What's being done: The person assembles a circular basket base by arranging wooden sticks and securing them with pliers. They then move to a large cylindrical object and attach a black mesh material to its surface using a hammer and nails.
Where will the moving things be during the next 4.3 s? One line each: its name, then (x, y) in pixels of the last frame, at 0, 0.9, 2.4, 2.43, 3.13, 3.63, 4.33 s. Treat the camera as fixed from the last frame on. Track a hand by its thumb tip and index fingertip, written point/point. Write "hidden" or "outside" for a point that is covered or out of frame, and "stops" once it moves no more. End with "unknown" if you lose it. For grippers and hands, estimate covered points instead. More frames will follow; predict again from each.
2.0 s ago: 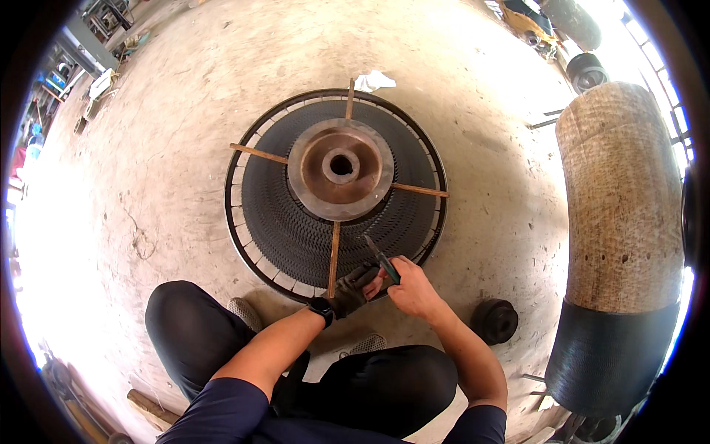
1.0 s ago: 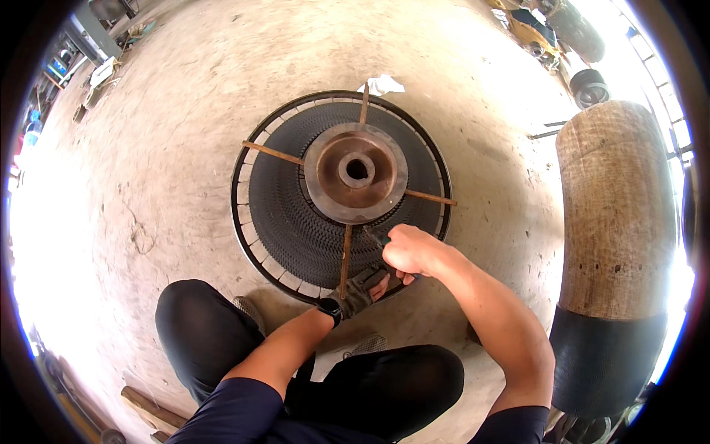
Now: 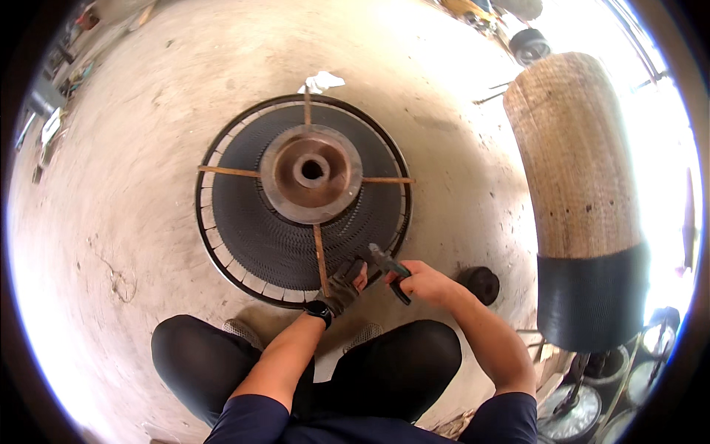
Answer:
dark-handled pliers: (389, 268) (417, 294) (417, 294) (417, 294) (417, 294) (416, 300) (410, 303)
thin serrated wire strip: hidden hidden (371, 302) (373, 303) (421, 294) (451, 253) (482, 242)
left hand: (356, 282)/(364, 271) (344, 287)/(353, 274) (345, 315)/(354, 306) (346, 315)/(357, 306) (358, 316)/(376, 299) (398, 287)/(415, 269) (453, 273)/(460, 253)
right hand: (402, 286)/(391, 280) (389, 248)/(390, 245) (388, 306)/(387, 299) (390, 305)/(389, 300) (447, 284)/(447, 283) (407, 314)/(408, 303) (435, 279)/(428, 286)

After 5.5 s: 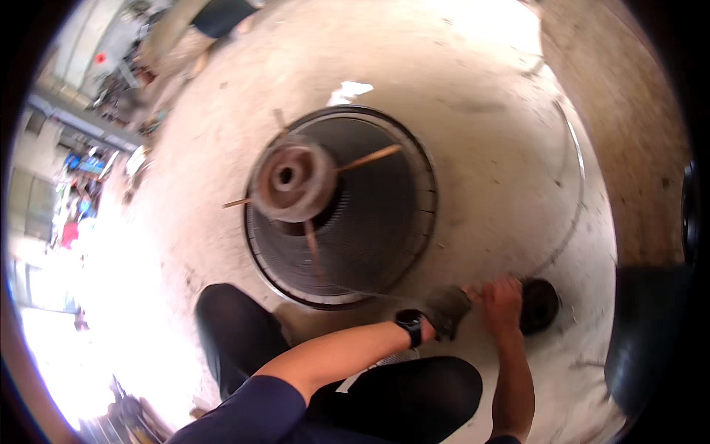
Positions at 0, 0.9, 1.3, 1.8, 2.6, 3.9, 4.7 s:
round wire reel with wooden sticks and metal hub: (338, 206) (336, 205) (340, 204) (355, 203) (349, 205) (345, 204) (343, 203)
thin serrated wire strip: (551, 258) (545, 266) (520, 262) (509, 253) (538, 265) (487, 270) (470, 294)
left hand: (460, 311)/(470, 297) (273, 223)/(273, 224) (258, 218)/(259, 217) (257, 237)/(256, 237) (279, 269)/(263, 268) (361, 322)/(382, 306) (394, 285)/(419, 274)
right hand: (486, 288)/(490, 293) (491, 288)/(498, 297) (453, 277)/(462, 287) (423, 284)/(432, 292) (476, 292)/(482, 298) (521, 245)/(525, 252) (568, 272)/(569, 277)

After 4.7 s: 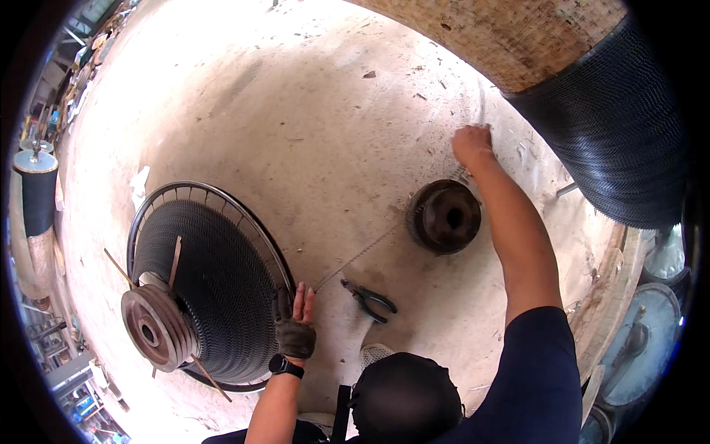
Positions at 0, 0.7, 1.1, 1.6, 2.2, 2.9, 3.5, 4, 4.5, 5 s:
dark-handled pliers: (367, 299) (367, 299) (364, 300) (373, 296) (393, 311) stops
round wire reel with wooden sticks and metal hub: (211, 286) (211, 286) (211, 286) (211, 286) (211, 286) (211, 286) (207, 293) (203, 300) (199, 287) (196, 279)
thin serrated wire strip: (393, 231) (404, 224) (353, 254) stops
left hand: (304, 315)/(309, 290) (311, 316)/(311, 286) (319, 322)/(310, 295) (328, 334)/(312, 306) (327, 324)/(318, 300) (320, 372)/(329, 383) (283, 368)/(293, 368) (275, 369)/(286, 372) (267, 354)/(277, 356) (243, 356)/(258, 357)
right hand: (456, 140)/(463, 142) (466, 153)/(472, 146) (380, 312)/(383, 294) (383, 314)/(387, 289) (424, 265)/(446, 242) (301, 274)/(313, 268) (302, 260)/(309, 266) (303, 258)/(311, 265) (284, 251)/(294, 257) (439, 227)/(463, 209)

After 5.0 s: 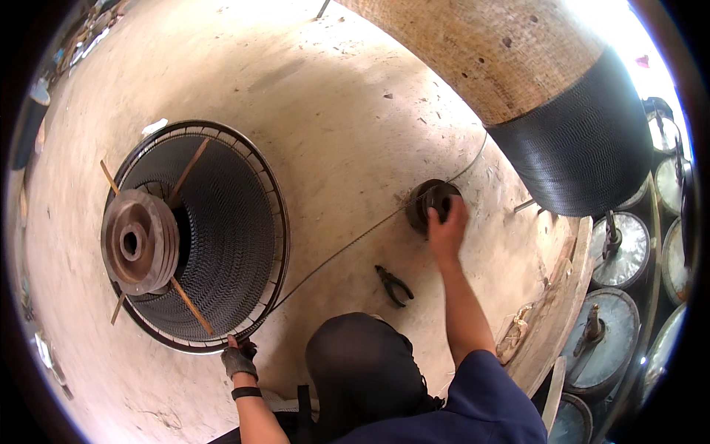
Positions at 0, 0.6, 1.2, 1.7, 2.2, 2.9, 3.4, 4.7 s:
dark-handled pliers: (392, 284) (392, 284) (392, 284) (400, 287) (415, 293) (449, 244) (483, 186) hidden
round wire reel with wooden sticks and metal hub: (197, 236) (195, 235) (188, 217) stops
small dark metal pulley weight: (433, 206) (431, 197) (447, 186) stops
left hand: (224, 333)/(239, 337) (217, 332)/(229, 336) (224, 332)/(244, 339) (324, 346)/(320, 337) (249, 425)/(257, 399) outside outside unknown
right hand: (433, 209)/(452, 197) (427, 202)/(448, 192) (392, 263)/(413, 241) (403, 294)/(410, 287) (406, 308)/(410, 313) (543, 356)/(543, 358) (463, 235)/(472, 236) unknown

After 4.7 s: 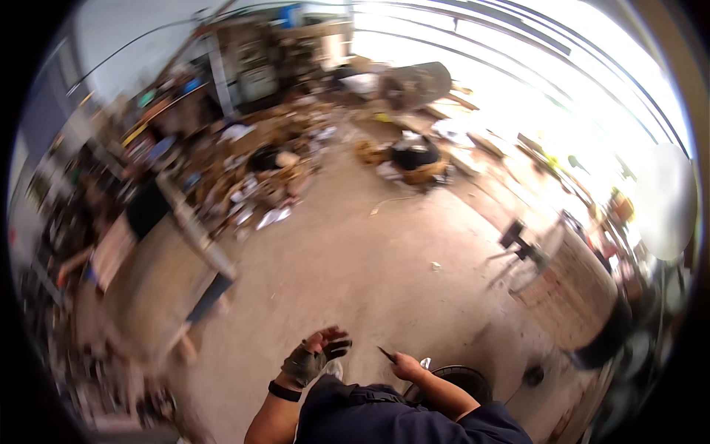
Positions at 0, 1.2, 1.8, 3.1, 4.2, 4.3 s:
dark-handled pliers: (388, 356) (506, 189) (538, 139) (585, 220) hidden hidden
left hand: (311, 332)/(340, 328) (445, 172)/(439, 171) (483, 147)/(481, 147) (573, 179)/(571, 179) (628, 250)/(627, 252) (631, 251)/(629, 253)
right hand: (393, 365)/(394, 360) (504, 192)/(504, 196) (537, 144)/(536, 145) (582, 217)/(581, 223) (609, 248)/(607, 252) (610, 249)/(608, 253)

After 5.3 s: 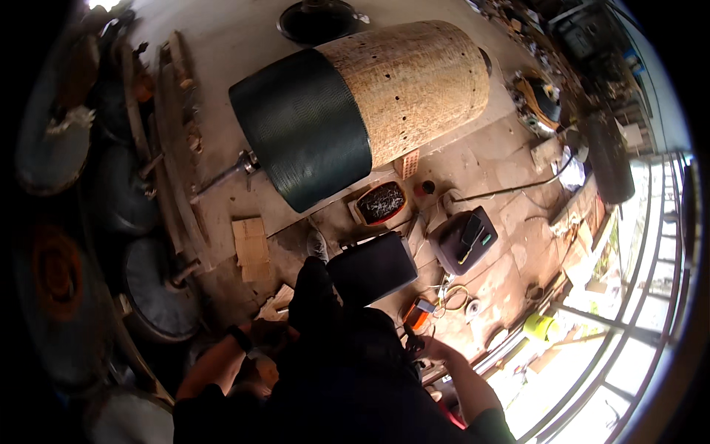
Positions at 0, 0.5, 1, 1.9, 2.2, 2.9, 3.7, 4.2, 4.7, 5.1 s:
dark-handled pliers: (412, 337) hidden hidden (471, 227) (461, 191) (459, 192) hidden hidden hidden hidden
left hand: (290, 334)/(298, 339) (279, 313)/(290, 315) (298, 311)/(308, 320) (353, 268)/(355, 270) (360, 254)/(357, 244) (379, 256)/(378, 257) (333, 244)/(332, 242) (367, 214)/(369, 202) (379, 210)/(382, 198) (380, 207)/(381, 199)
right hand: (409, 359)/(403, 351) (417, 350)/(414, 335) (428, 344)/(431, 325) (474, 243)/(471, 240) (458, 194)/(457, 192) (452, 196)/(455, 195) (413, 229)/(414, 227) (401, 235)/(401, 233) (396, 242)/(396, 240) (394, 241)/(394, 238)

